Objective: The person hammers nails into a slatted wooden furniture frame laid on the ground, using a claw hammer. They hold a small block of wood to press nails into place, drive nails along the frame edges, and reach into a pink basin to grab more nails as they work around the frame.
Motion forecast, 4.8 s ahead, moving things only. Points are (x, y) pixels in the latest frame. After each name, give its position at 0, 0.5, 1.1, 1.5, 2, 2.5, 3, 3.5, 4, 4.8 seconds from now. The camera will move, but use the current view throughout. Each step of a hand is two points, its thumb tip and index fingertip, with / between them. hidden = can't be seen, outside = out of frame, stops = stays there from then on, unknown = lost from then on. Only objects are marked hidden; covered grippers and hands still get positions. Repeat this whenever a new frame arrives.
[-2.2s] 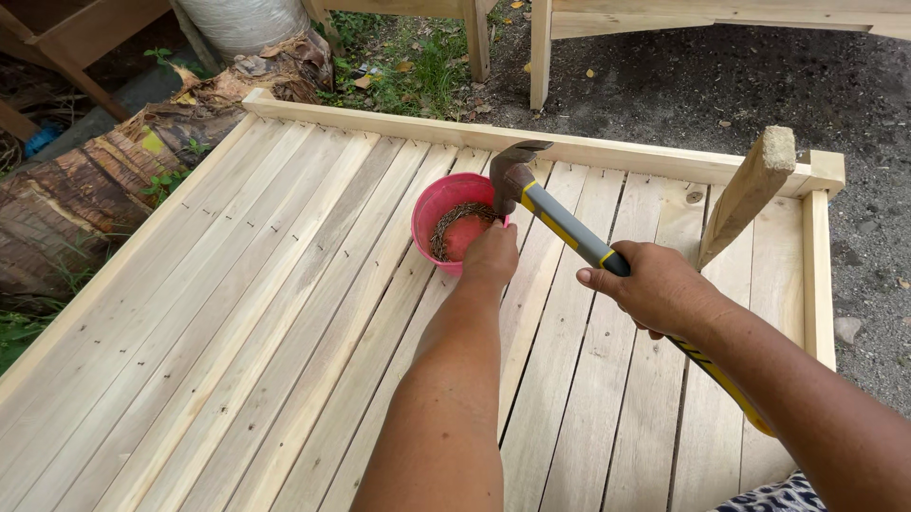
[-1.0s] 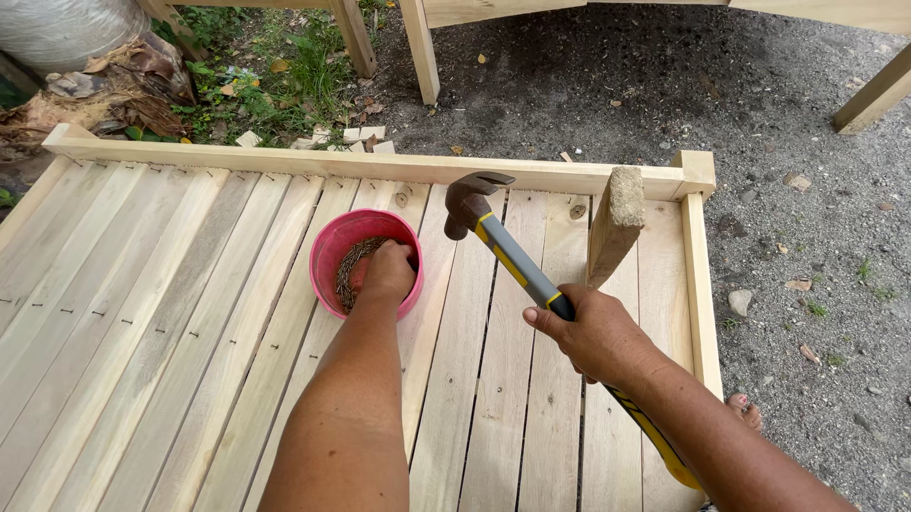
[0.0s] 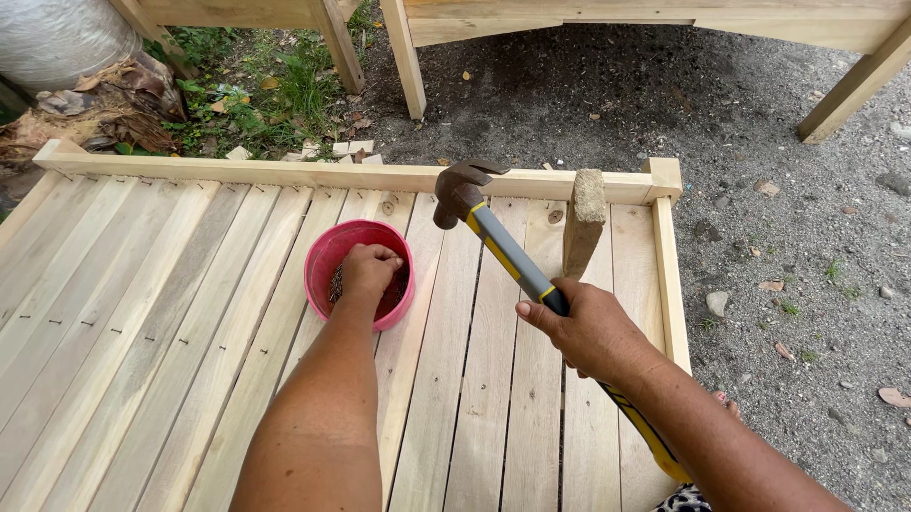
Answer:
claw hammer with grey and yellow handle: (530, 279) (533, 277) (575, 248) (651, 226) (636, 280) (619, 303) (621, 314) (628, 298) (626, 291) (629, 268)
left hand: (400, 263)/(394, 258) (378, 246)/(381, 242) (421, 212)/(431, 212) (510, 211)/(519, 202) (529, 197)/(539, 201) (571, 219)/(573, 212) (574, 218)/(575, 213) (575, 225)/(574, 220) (566, 230)/(569, 222) (562, 255)/(563, 252)
right hand: (517, 310)/(545, 318) (517, 307)/(548, 320) (552, 277)/(574, 296) (622, 244)/(634, 267) (617, 299)/(633, 316) (605, 323)/(625, 333) (605, 333)/(628, 339) (611, 315)/(634, 328) (611, 311)/(632, 325) (614, 288)/(636, 299)

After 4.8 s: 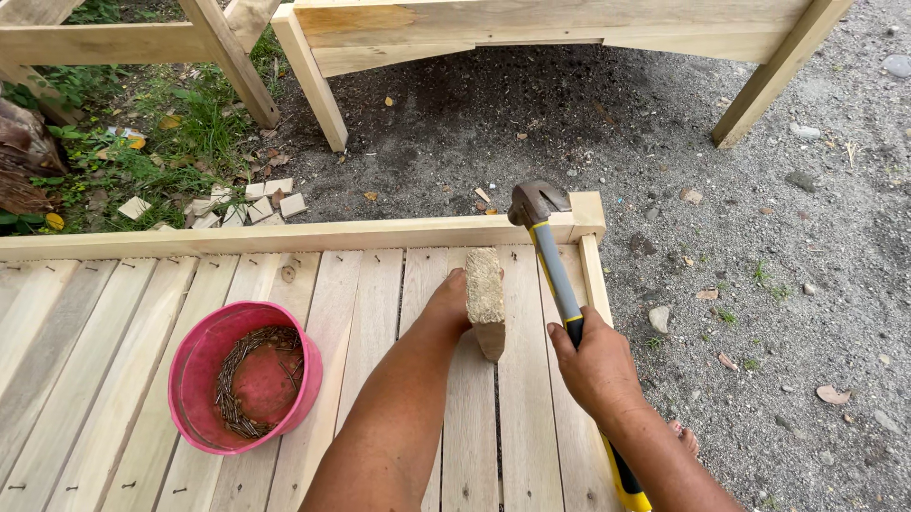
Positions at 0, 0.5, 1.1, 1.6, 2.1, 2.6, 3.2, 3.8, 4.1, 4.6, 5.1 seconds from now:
claw hammer with grey and yellow handle: (567, 304) (559, 314) (574, 260) (564, 298) (561, 308) (556, 302) (555, 301) (555, 308) (575, 278) (564, 308) (563, 320)
tapered wooden block: (487, 303) (487, 303) (487, 303) (487, 303) (487, 303) (487, 303) (487, 303) (487, 303) (487, 303) (487, 303) (523, 300)
left hand: (500, 290)/(501, 286) (493, 308)/(487, 306) (493, 340)/(493, 307) (490, 323)/(488, 292) (492, 334)/(489, 290) (488, 316)/(497, 282) (493, 324)/(491, 296) (492, 323)/(493, 299) (489, 326)/(495, 301) (493, 370)/(482, 309) (546, 325)/(534, 235)
right hand: (554, 329)/(578, 336) (551, 340)/(573, 342) (562, 292)/(580, 296) (551, 318)/(575, 327) (549, 324)/(569, 336) (543, 319)/(566, 330) (545, 319)/(569, 330) (542, 324)/(566, 334) (564, 303)/(583, 318) (552, 328)/(574, 342) (551, 339)/(574, 351)

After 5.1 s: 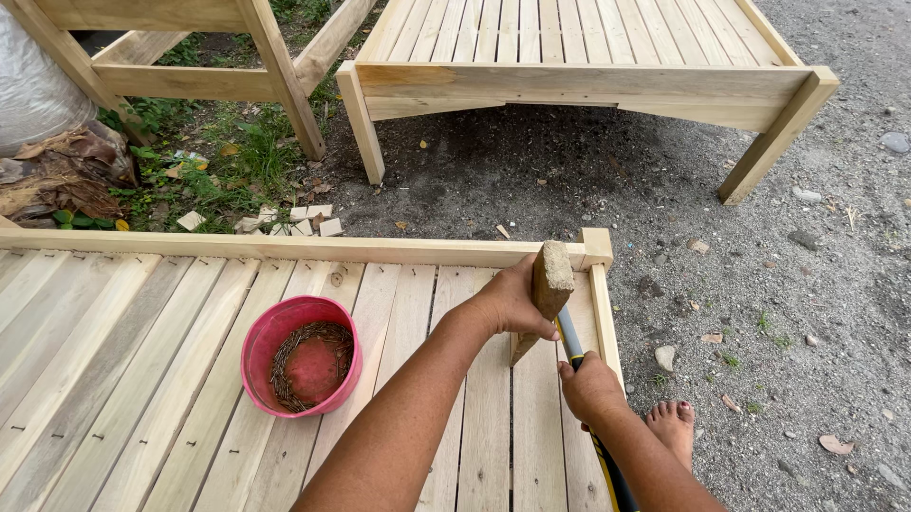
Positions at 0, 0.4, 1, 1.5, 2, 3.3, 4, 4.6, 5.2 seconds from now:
claw hammer with grey and yellow handle: (572, 346) (577, 353) (565, 331) (565, 346) (561, 328) (566, 344) (572, 348) (544, 297) (543, 321)
tapered wooden block: (541, 302) (515, 290) (511, 279) (499, 277) (493, 282) (487, 284) stops
left hand: (557, 343)/(550, 265) (530, 325)/(528, 267) (544, 242)/(507, 202) (511, 238)/(496, 220) (505, 257)/(495, 239) (493, 257)/(485, 237) (481, 258)/(478, 237) (485, 257)/(473, 237) (483, 257)/(479, 245)
right hand: (560, 362)/(582, 376) (564, 366)/(586, 380) (552, 343)/(568, 357) (552, 360)/(574, 369) (548, 342)/(568, 348) (555, 361)/(576, 370) (561, 378)/(581, 392) (536, 326)/(555, 337) (539, 348)/(556, 356)

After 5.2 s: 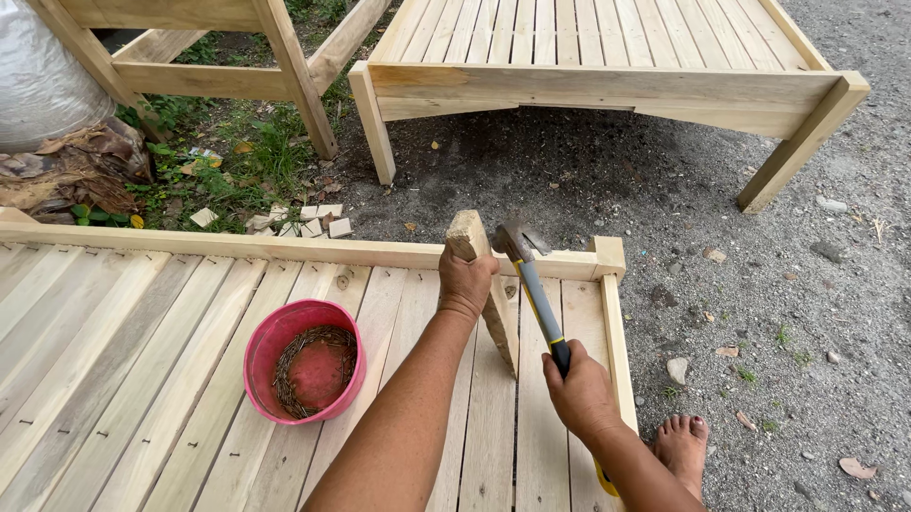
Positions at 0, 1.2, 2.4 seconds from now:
claw hammer with grey and yellow handle: (551, 330) (543, 342) (556, 288)
right hand: (546, 358)/(564, 366) (534, 359)/(555, 366) (544, 320)/(562, 332)

